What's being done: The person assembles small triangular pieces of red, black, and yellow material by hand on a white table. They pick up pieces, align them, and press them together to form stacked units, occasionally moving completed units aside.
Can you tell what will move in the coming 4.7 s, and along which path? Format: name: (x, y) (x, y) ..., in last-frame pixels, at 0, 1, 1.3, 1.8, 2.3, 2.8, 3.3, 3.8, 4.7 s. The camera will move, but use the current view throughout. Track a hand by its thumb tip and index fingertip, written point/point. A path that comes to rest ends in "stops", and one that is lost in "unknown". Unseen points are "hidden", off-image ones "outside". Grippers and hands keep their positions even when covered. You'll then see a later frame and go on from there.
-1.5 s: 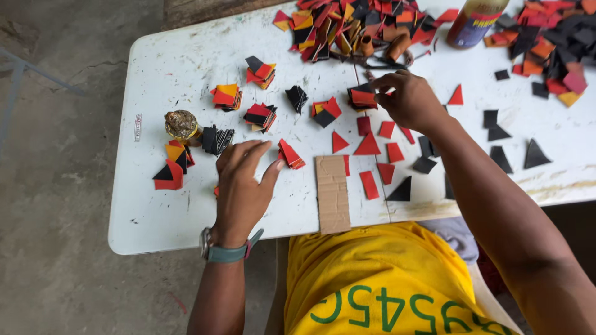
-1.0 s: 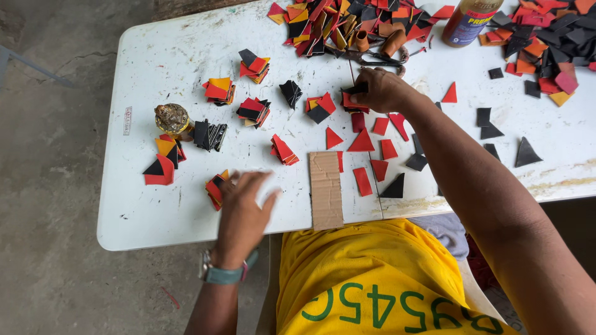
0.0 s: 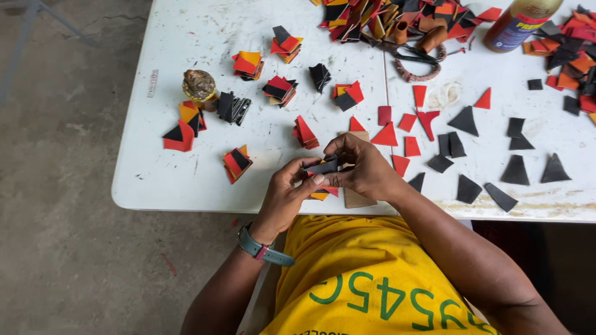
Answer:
stack of red, black and yellow pieces: (321, 181) (307, 171) (297, 166) stops
brown cardboard strip: (358, 172) (363, 156) (383, 168) stops
black and red joined piece: (321, 167) (313, 179) (302, 176) (325, 172) (365, 158) (356, 158) (364, 160) stops
left hand: (321, 178)/(322, 162) (310, 189)/(311, 181) (297, 175)/(296, 170) (316, 174)/(316, 163) (357, 159)/(352, 150) (346, 158)/(345, 148) (348, 145)/(345, 144) (367, 157)/(361, 154) (368, 155)/(365, 147)
right hand: (323, 183)/(327, 153) (322, 193)/(312, 172) (324, 201)/(316, 176) (377, 167)/(381, 145) (457, 160)/(462, 145) (506, 148)/(514, 138) (550, 143)/(558, 140) (546, 137)/(555, 126) (484, 149)/(484, 139)

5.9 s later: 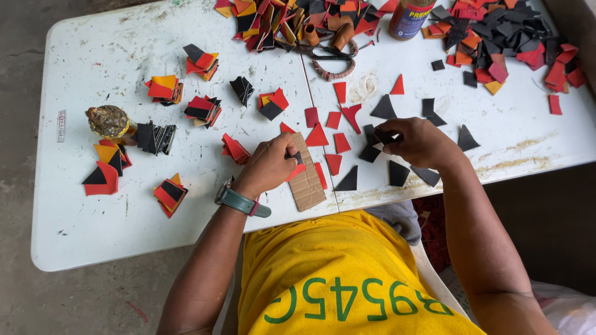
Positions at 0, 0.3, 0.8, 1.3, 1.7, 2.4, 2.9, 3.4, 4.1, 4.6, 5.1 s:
black and red joined piece: (295, 166) (298, 161) (322, 161) (321, 163) (319, 161) (322, 169) (324, 165) (326, 168) (302, 163) (295, 168) hidden
narrow black piece: (383, 136) (389, 134) (345, 159) (343, 160) (341, 156) (341, 161) (340, 160) (341, 161) (321, 156) (304, 167) (302, 163)
left hand: (294, 158)/(291, 151) (303, 156)/(305, 150) (329, 165)/(328, 149) (327, 166)/(325, 148) (330, 168)/(324, 147) (329, 158)/(331, 158) (328, 156)/(329, 155) (331, 157)/(330, 157) (302, 161)/(302, 146) (295, 179)/(291, 182) (293, 183)/(295, 181)
right hand: (387, 149)/(383, 132) (392, 143)/(387, 132) (351, 171)/(343, 149) (349, 173)/(341, 150) (346, 169)/(341, 147) (345, 158)/(340, 150) (345, 157)/(341, 152) (344, 154)/(342, 155) (324, 155)/(323, 133) (304, 198)/(298, 170) (303, 190)/(298, 161)

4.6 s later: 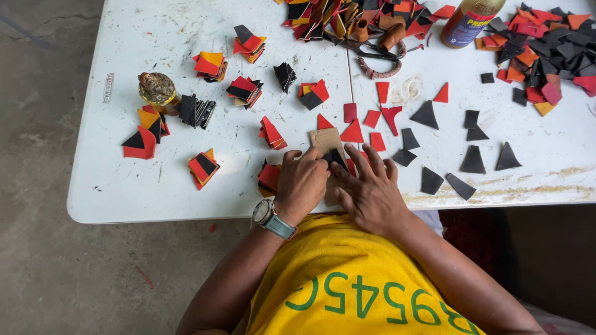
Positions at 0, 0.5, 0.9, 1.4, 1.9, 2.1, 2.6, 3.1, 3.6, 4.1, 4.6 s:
black and red joined piece: (329, 159) hidden hidden hidden hidden hidden (331, 164) (339, 168) (346, 169) (344, 163) (338, 177)
narrow black piece: (339, 159) (337, 155) (340, 156) (333, 159) (337, 157) (339, 158) (344, 164) (358, 164) (363, 163) (358, 161) (355, 173)
left hand: (327, 171)/(323, 172) (325, 174)/(327, 173) (326, 174)/(326, 176) (326, 170)/(324, 171) (326, 172)/(326, 171) (328, 172)/(327, 170) (332, 174)/(328, 156) (341, 167)/(344, 160) (349, 161)/(340, 145) (347, 160)/(336, 150) (344, 169)/(339, 144)
right hand: (335, 190)/(332, 161) (334, 182)/(332, 153) (336, 188)/(332, 159) (338, 195)/(333, 167) (328, 185)/(329, 156) (331, 184)/(332, 157) (346, 215)/(345, 195) (372, 165)/(377, 136) (371, 161)/(371, 136) (360, 165)/(369, 145) (360, 171)/(365, 145)

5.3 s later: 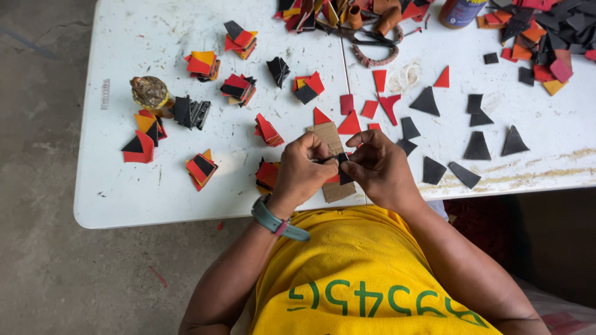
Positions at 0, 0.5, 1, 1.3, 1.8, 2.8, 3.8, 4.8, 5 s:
black and red joined piece: (332, 168) (326, 160) (326, 160) (327, 160) (259, 152) (97, 134) (128, 161) stops
narrow black piece: (344, 168) (336, 157) (336, 156) (337, 157) (335, 156) (109, 125) (141, 153) stops
left hand: (333, 160)/(322, 155) (325, 172)/(321, 162) (327, 170)/(322, 167) (327, 170)/(321, 167) (327, 171)/(321, 168) (92, 133)/(76, 130) (273, 191)/(267, 173) (260, 183)/(254, 173) (268, 173)/(260, 165)
right hand: (344, 166)/(350, 144) (337, 185)/(330, 158) (333, 182)/(328, 155) (336, 183)/(330, 157) (338, 184)/(331, 157) (359, 202)/(350, 195) (296, 199)/(281, 173) (298, 198)/(284, 180) (304, 201)/(291, 188)

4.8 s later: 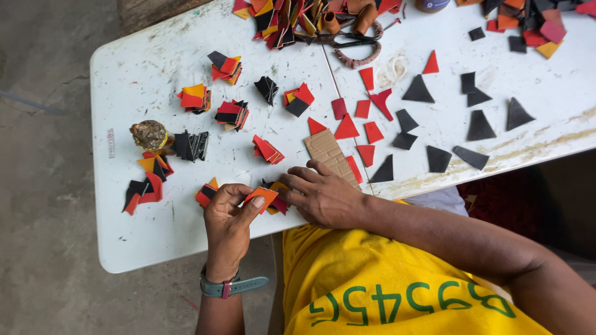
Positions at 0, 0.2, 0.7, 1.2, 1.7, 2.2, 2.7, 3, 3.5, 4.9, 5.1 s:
orange and red joined piece: (262, 198) (267, 190) (319, 177) (328, 177) (328, 179) (326, 179) (330, 182) (331, 179) (330, 176) (347, 171) (345, 174)
small black rectangular piece: (468, 82) (468, 82) (468, 82) (468, 82) (468, 82) (468, 82) (468, 82) (468, 82) (460, 93) (374, 158) (372, 165)
left hand: (259, 199)/(251, 190) (265, 188)/(257, 181) (320, 175)/(320, 167) (330, 173)/(328, 166) (327, 175)/(326, 168) (325, 176)/(324, 169) (329, 178)/(328, 172) (329, 175)/(328, 168) (328, 172)/(325, 166) (344, 168)/(343, 162) (349, 171)/(345, 162)
right hand: (299, 208)/(282, 193) (304, 211)/(290, 200) (386, 223)/(377, 214) (495, 120)/(491, 111) (471, 102)/(471, 95) (479, 84)/(479, 71) (578, 112)/(566, 94) (527, 105)/(529, 95) (462, 97)/(471, 86) (384, 155)/(376, 151) (380, 159)/(372, 157)

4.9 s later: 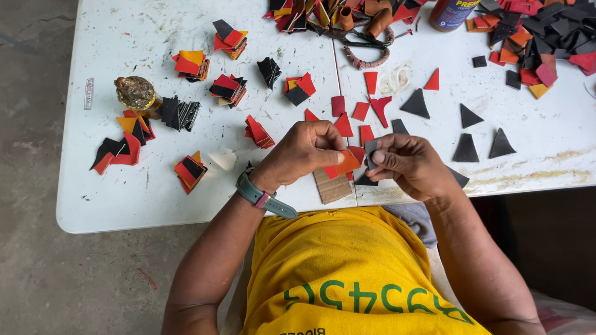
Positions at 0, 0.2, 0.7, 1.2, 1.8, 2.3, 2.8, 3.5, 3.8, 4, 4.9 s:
orange and red joined piece: (343, 163) (341, 166) (341, 170) (340, 168) (338, 141) (336, 144) (332, 147) (328, 154) (315, 158) (322, 157) (319, 168)
small black rectangular piece: (372, 154) (369, 160) (362, 163) (361, 163) (363, 144) (362, 148) (356, 149) (353, 158) (333, 159) (333, 162) (330, 170)
left hand: (341, 159)/(340, 153) (345, 162)/(342, 153) (346, 165)/(343, 157) (346, 163)/(341, 155) (352, 160)/(348, 133) (348, 158)/(343, 133) (344, 158)/(339, 146) (343, 162)/(342, 159) (324, 161)/(319, 143) (325, 163)/(316, 147) (320, 171)/(315, 162)
right hand: (381, 152)/(373, 147) (376, 155)/(369, 152) (366, 162)/(361, 159) (365, 162)/(363, 159) (370, 156)/(364, 141) (371, 157)/(368, 145) (357, 160)/(359, 156) (358, 160)/(355, 162) (349, 166)/(350, 149) (345, 181)/(342, 157) (330, 195)/(324, 168)

